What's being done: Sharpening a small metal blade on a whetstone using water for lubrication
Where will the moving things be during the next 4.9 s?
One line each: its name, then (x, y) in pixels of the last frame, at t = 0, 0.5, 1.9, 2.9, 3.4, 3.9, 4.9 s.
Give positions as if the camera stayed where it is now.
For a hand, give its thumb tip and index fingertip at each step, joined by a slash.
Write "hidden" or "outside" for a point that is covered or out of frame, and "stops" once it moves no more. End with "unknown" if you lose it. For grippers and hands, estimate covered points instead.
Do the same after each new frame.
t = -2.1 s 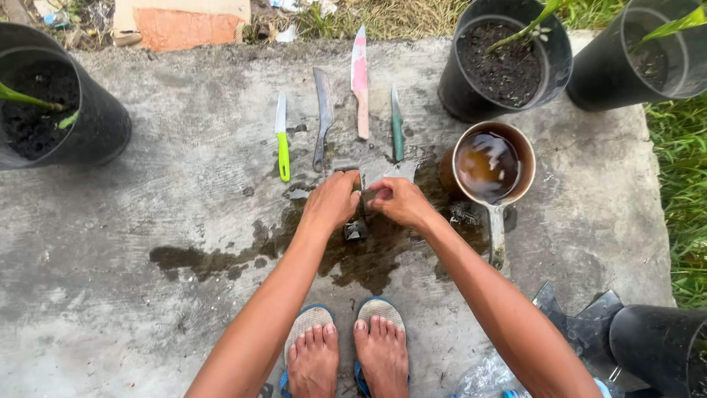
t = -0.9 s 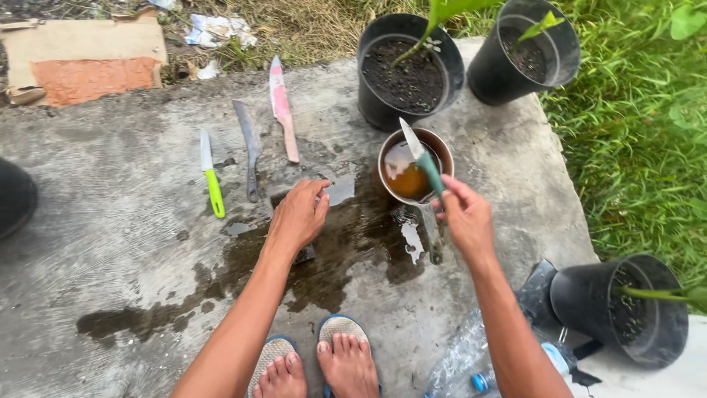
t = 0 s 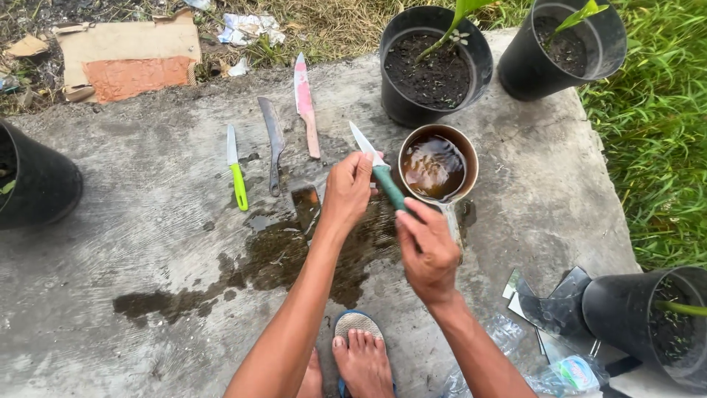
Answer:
small knife with dark green handle: (380, 169) (376, 192) (283, 203) (334, 192) (345, 215) (321, 209) (339, 203)
left hand: (369, 155)/(382, 163) (377, 184)/(381, 185) (283, 212)/(286, 208) (273, 188)/(275, 182) (296, 232)/(294, 208) (292, 251)/(295, 218) (311, 238)/(316, 211)
right hand: (399, 222)/(397, 214) (427, 174)/(421, 169) (362, 171)/(365, 176) (354, 197)/(325, 210) (361, 223)/(346, 211) (340, 214)/(321, 213) (363, 209)/(344, 208)

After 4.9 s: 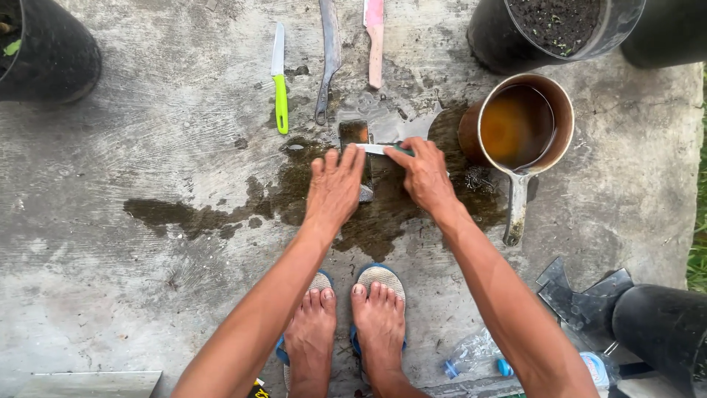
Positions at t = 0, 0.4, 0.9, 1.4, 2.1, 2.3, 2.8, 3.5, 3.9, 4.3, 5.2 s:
small knife with dark green handle: (388, 149) (367, 149) (390, 148) (400, 148) (405, 152) (381, 151) (404, 151) (411, 151) (382, 150) (389, 150) (368, 155)
left hand: (348, 181)/(359, 153) (326, 188)/(333, 156) (358, 188)/(360, 154) (367, 186)/(370, 154) (375, 189)/(377, 153) (351, 191)/(352, 157) (374, 186)/(377, 152) (377, 188)/(382, 152) (351, 186)/(355, 155) (357, 187)/(360, 155) (336, 196)/(338, 164)
right hand: (408, 161)/(386, 155) (387, 156)/(360, 153) (413, 158)/(390, 153) (421, 162)/(399, 154) (427, 165)/(404, 157) (403, 159)/(379, 158) (427, 163)/(404, 156) (434, 163)/(409, 156) (406, 162)/(381, 156) (412, 160)/(389, 156) (391, 162)/(363, 161)

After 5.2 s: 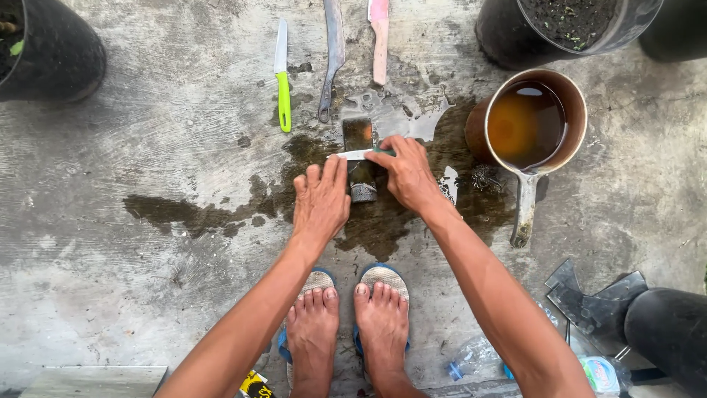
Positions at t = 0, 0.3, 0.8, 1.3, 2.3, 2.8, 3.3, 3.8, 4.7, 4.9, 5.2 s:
small knife with dark green handle: (371, 154) (411, 152) (394, 150) (370, 156) (410, 151) (397, 147) (371, 152) (371, 153) (404, 149) (397, 151) (388, 151)
left hand: (338, 196)/(341, 163) (380, 191)/(383, 154) (362, 187)/(366, 156) (341, 204)/(341, 164) (374, 192)/(381, 158) (361, 185)/(369, 154) (335, 192)/(340, 159) (336, 194)/(341, 160) (372, 188)/(374, 153) (362, 188)/(366, 156) (355, 192)/(360, 157)
right hand: (394, 161)/(366, 160) (431, 161)/(411, 157) (414, 160)/(393, 157) (390, 164)/(368, 161) (428, 162)/(405, 156) (419, 158)/(392, 153) (395, 159)/(365, 156) (395, 160)/(365, 157) (427, 161)/(402, 155) (421, 162)/(395, 159) (411, 163)/(386, 159)

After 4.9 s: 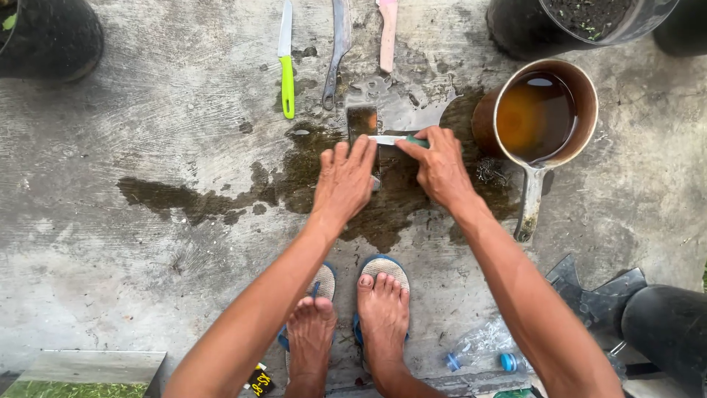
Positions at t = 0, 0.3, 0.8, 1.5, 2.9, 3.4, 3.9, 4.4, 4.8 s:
small knife with dark green handle: (401, 140) (392, 140) (401, 141) (403, 141) (394, 135) (381, 140) (372, 140) (387, 138) (412, 136)
left hand: (364, 177)/(369, 145) (357, 181)/(363, 145) (363, 177)/(371, 146) (369, 180)/(374, 145) (356, 171)/(365, 142) (340, 176)/(349, 148) (331, 178)/(341, 147) (346, 173)/(355, 146) (372, 166)/(384, 142)
right hand: (425, 153)/(399, 148) (414, 153)/(390, 148) (422, 155)/(398, 148) (425, 152)/(401, 147) (417, 145)/(390, 141) (404, 145)/(375, 145) (398, 145)/(367, 145) (409, 145)/(383, 146) (435, 145)/(409, 143)

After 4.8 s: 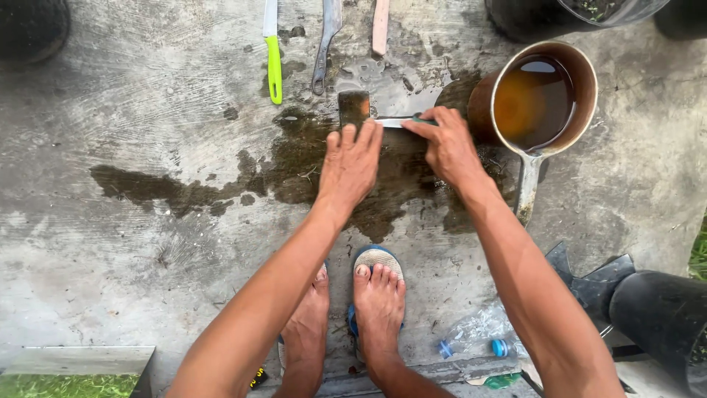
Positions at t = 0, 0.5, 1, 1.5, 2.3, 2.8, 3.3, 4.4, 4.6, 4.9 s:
small knife with dark green handle: (408, 123) (383, 125) (366, 128) (387, 126) (367, 131) (374, 128) (395, 127) (407, 125) (379, 129) (394, 126)
left hand: (367, 154)/(379, 129) (340, 164)/(351, 135) (323, 171)/(331, 138) (344, 165)/(353, 137) (323, 172)/(334, 141) (330, 169)/(339, 138) (348, 164)/(360, 134) (373, 169)/(374, 134) (342, 173)/(345, 140) (358, 167)/(360, 135)
right hand: (431, 132)/(405, 129) (409, 132)/(379, 133) (389, 133)/(357, 132) (411, 134)/(381, 134) (393, 135)/(362, 137) (397, 133)/(368, 136) (416, 135)/(390, 136) (432, 133)/(403, 130) (401, 133)/(374, 135) (415, 135)/(391, 132)

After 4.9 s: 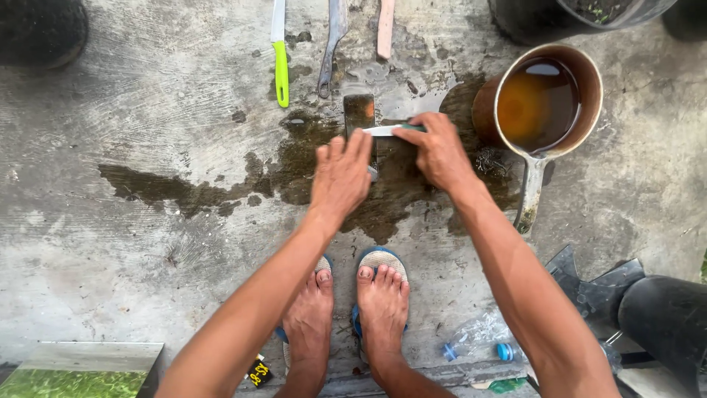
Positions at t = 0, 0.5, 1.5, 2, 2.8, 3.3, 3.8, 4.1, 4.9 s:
small knife with dark green handle: (399, 129) (377, 130) (419, 119) (361, 90) outside (280, 46) (295, 67) (311, 78) (373, 76)
left hand: (363, 170)/(366, 138) (340, 178)/(344, 143) (369, 155)/(374, 112) (241, 120)/(222, 74) outside outside outside (290, 64)/(282, 48) (219, 69)/(217, 71)
right hand: (420, 138)/(396, 135) (401, 135)/(372, 136) (445, 131)/(418, 121) (375, 102)/(364, 67) (334, 2)/outside (289, 41)/(275, 16) (320, 75)/(299, 56) (328, 70)/(305, 58) (389, 66)/(367, 53)

